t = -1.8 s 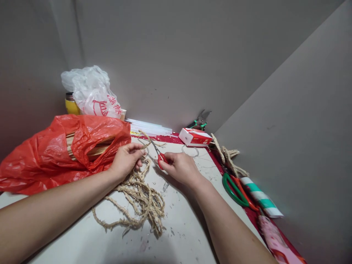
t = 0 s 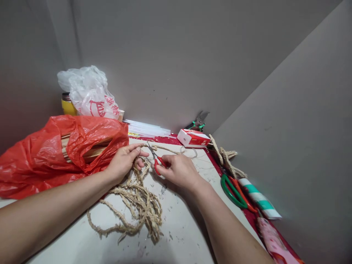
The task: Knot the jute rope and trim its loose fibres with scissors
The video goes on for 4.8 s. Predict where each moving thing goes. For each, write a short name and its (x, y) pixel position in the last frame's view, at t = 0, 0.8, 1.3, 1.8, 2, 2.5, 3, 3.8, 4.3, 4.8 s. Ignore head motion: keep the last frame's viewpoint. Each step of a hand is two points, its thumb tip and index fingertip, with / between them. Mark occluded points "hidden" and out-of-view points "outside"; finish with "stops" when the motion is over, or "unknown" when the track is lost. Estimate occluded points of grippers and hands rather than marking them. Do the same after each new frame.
left hand: (143, 150)/(145, 147) (149, 157)/(151, 155) (144, 152)/(143, 150) (144, 152)/(143, 151) (145, 154)/(143, 152) (144, 154)/(144, 153) (145, 153)/(144, 153) (146, 154)/(146, 153) (144, 153)/(144, 150) (143, 153)/(148, 151)

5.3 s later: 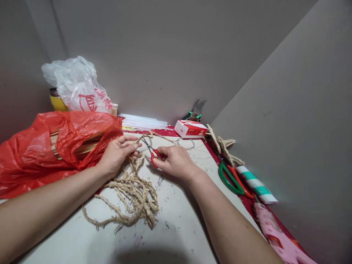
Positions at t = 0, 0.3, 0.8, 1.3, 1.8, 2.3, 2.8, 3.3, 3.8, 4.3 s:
right hand: (155, 158)/(163, 164) (156, 157)/(165, 162) (154, 161)/(164, 163) (154, 160)/(159, 160) (154, 158)/(160, 162) (154, 160)/(162, 163) (152, 160)/(160, 158) (151, 159)/(159, 159) (153, 159)/(159, 162) (147, 160)/(157, 163)

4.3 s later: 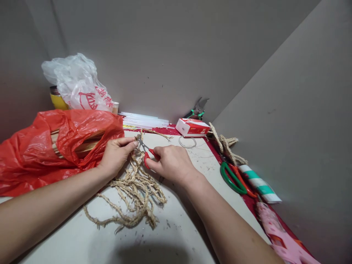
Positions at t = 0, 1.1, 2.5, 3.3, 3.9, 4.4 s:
small red-handled scissors: (146, 150) (147, 150) (149, 150) (148, 150) (151, 146) (155, 144)
right hand: (148, 158)/(157, 161) (150, 158)/(158, 161) (153, 157)/(161, 163) (150, 157)/(160, 165) (153, 153)/(162, 161) (156, 151)/(161, 157)

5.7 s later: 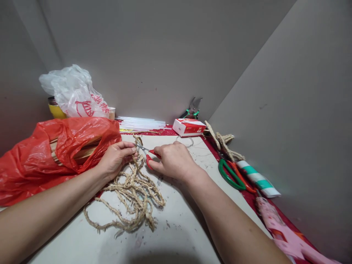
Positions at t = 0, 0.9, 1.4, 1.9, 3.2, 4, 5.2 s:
small red-handled scissors: (147, 152) (147, 154) (148, 153) (146, 153) (150, 149) (175, 133) (151, 146)
long braided jute rope: (135, 190) (135, 189) (135, 190) (135, 189) (135, 189) (134, 198) (127, 193)
left hand: (138, 150)/(135, 147) (135, 150)/(135, 146) (136, 151)/(135, 148) (135, 151)/(136, 144) (134, 149)/(136, 141) (148, 158)/(144, 151) (137, 146)/(139, 145)
right hand: (151, 159)/(159, 159) (152, 159)/(159, 162) (151, 158)/(157, 162) (150, 160)/(157, 161) (152, 153)/(158, 159) (171, 123)/(166, 135) (150, 153)/(153, 158)

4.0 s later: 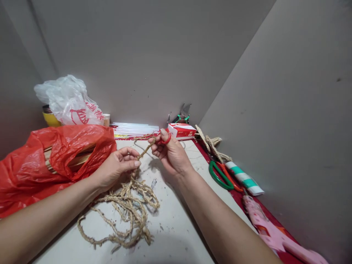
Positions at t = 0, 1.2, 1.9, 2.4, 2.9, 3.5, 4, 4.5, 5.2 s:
small red-handled scissors: (164, 139) (144, 151) (143, 155) (141, 156) (141, 155) (145, 150) (143, 154) (145, 151) (141, 157)
long braided jute rope: (128, 203) (122, 198) (124, 198) (124, 196) (123, 197) (125, 197) stops
left hand: (141, 163)/(137, 157) (130, 152)/(133, 151) (132, 151)/(132, 157) (132, 151)/(132, 153) (131, 151)/(130, 152) (132, 154)/(135, 149) (127, 153)/(133, 148) (129, 154)/(133, 148) (135, 157)/(128, 152)
right hand: (161, 130)/(157, 141) (143, 158)/(147, 163) (146, 163)/(151, 159) (144, 163)/(150, 162) (144, 161)/(149, 164) (147, 155)/(152, 161) (145, 161)/(153, 164) (146, 157)/(151, 163) (144, 164)/(151, 167)

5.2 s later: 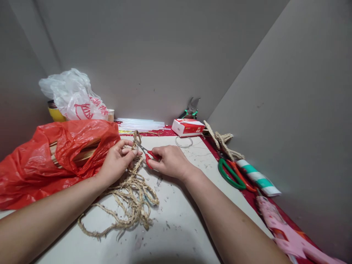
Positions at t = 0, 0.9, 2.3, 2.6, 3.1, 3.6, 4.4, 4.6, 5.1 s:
right hand: (150, 160)/(157, 163) (151, 162)/(157, 161) (151, 162)/(157, 161) (151, 162)/(157, 162) (152, 159)/(157, 163) (149, 161)/(156, 160) (149, 158)/(156, 157) (149, 159)/(154, 154) (148, 159)/(154, 155)

